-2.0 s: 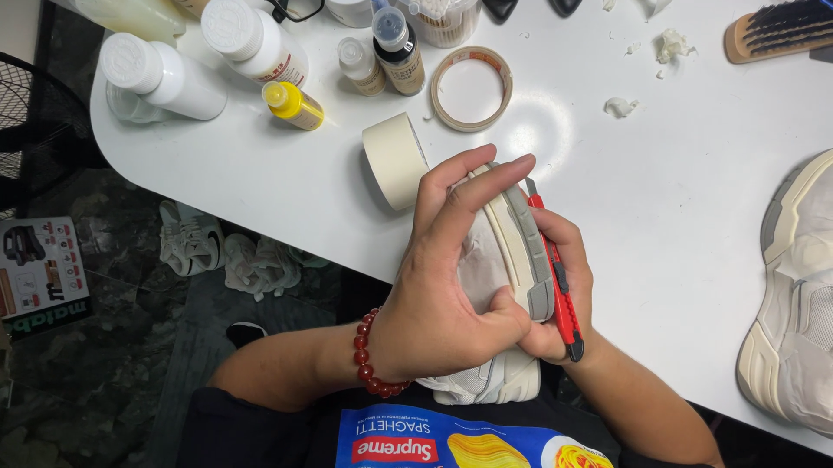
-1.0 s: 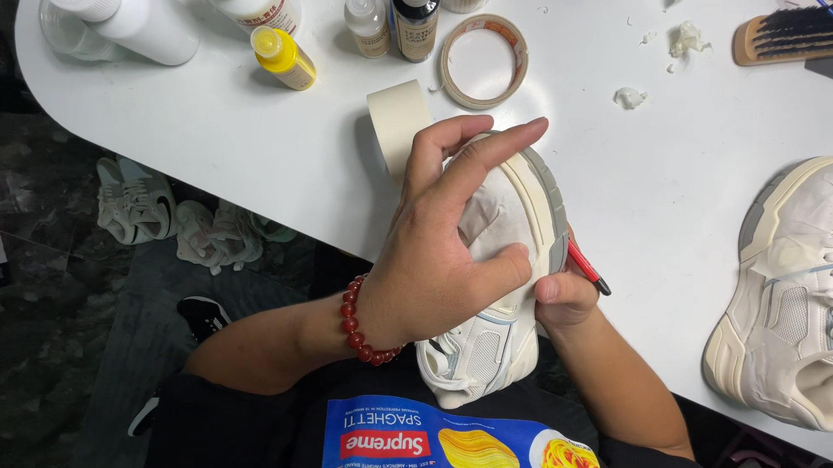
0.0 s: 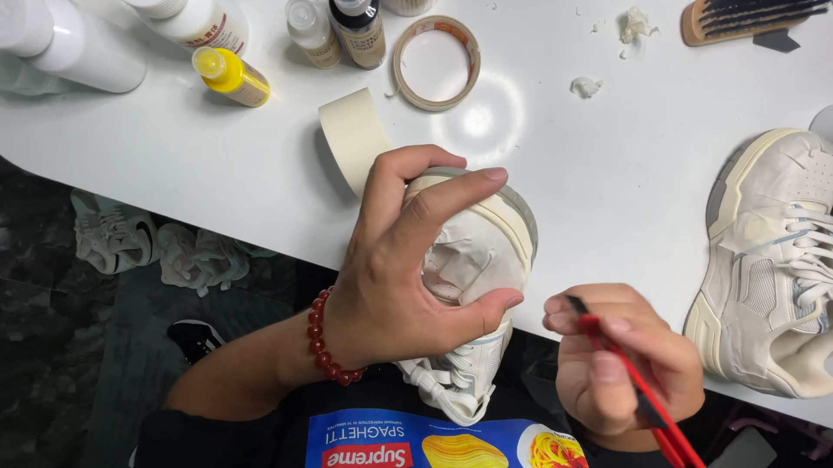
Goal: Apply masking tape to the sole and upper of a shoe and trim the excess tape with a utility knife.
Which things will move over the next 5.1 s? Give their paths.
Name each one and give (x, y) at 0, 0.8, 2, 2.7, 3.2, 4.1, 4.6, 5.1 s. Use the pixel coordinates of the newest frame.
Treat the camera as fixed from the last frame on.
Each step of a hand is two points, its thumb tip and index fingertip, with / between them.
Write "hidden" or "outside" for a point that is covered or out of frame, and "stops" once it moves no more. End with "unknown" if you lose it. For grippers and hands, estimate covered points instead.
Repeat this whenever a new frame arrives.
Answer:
white sneaker with masking tape: (469, 279) (479, 285) (487, 321) (502, 320) (502, 328) (489, 285) (493, 294) (496, 304)
red utility knife: (631, 383) (608, 321) (622, 343) (641, 344) (632, 346) (602, 296) (601, 313) (619, 327)
left hand: (508, 304)/(496, 178) (524, 304)/(516, 185) (520, 341)/(539, 261) (538, 343)/(560, 263) (544, 348)/(567, 278) (483, 280)/(488, 191) (494, 291)/(506, 198) (509, 312)/(526, 224)
right hand: (619, 354)/(617, 317) (541, 284)/(589, 243) (539, 322)/(600, 272) (547, 316)/(605, 273) (554, 317)/(613, 284) (529, 292)/(574, 246) (525, 293)/(584, 257) (535, 306)/(599, 267)

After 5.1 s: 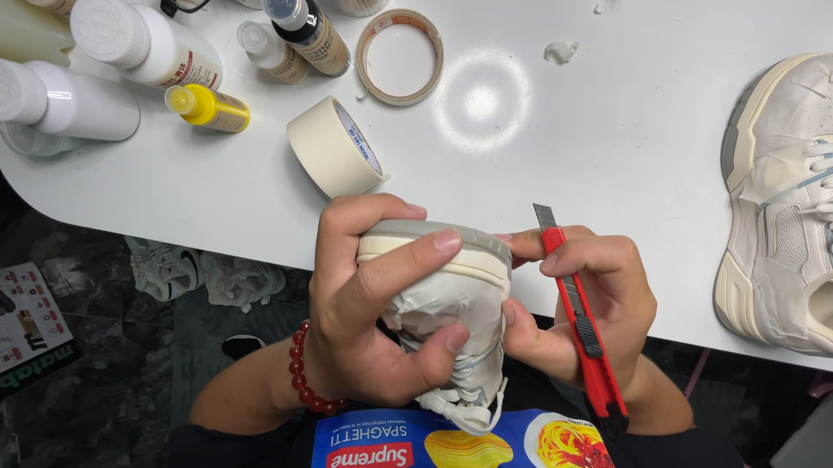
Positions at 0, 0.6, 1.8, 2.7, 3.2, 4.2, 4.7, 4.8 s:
white sneaker with masking tape: (445, 312) (459, 331) (461, 294) (453, 294) (453, 295) (448, 299) stops
red utility knife: (582, 322) (613, 343) (576, 346) (561, 346) (563, 349) (557, 358) (552, 365) (552, 365)
left hand: (456, 319)/(443, 234) (488, 351)/(487, 274) (476, 280)/(464, 198) (475, 280)/(459, 196) (471, 280)/(458, 199) (467, 285)/(451, 202) stops
right hand: (499, 307)/(553, 263) (524, 308)/(573, 271) (536, 313)/(563, 304) (521, 312)/(546, 305) (525, 316)/(549, 307) (516, 311)/(542, 309) (506, 320)/(530, 311) (505, 319)/(530, 310)

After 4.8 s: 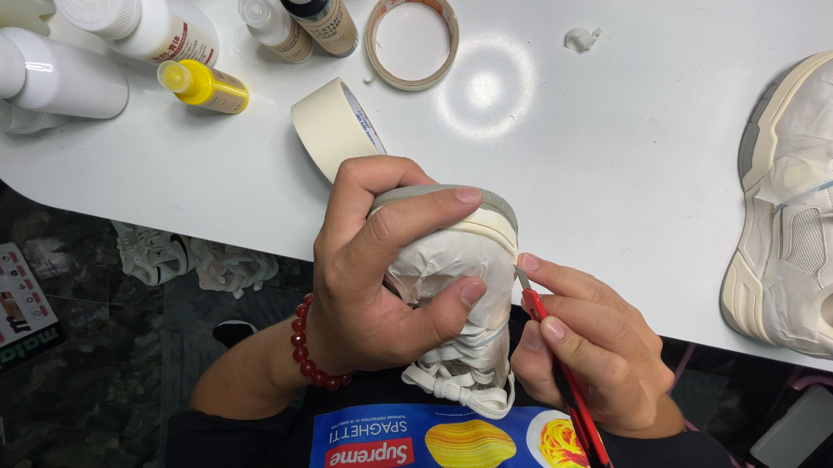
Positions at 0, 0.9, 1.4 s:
white sneaker with masking tape: (457, 296) (458, 276) (461, 269)
red utility knife: (565, 367) (555, 340) (554, 335)
left hand: (478, 280)/(465, 192) (461, 257)/(447, 183) (458, 251)/(440, 176)
right hand: (516, 317)/(544, 309) (509, 294)/(540, 293) (506, 300)/(537, 293)

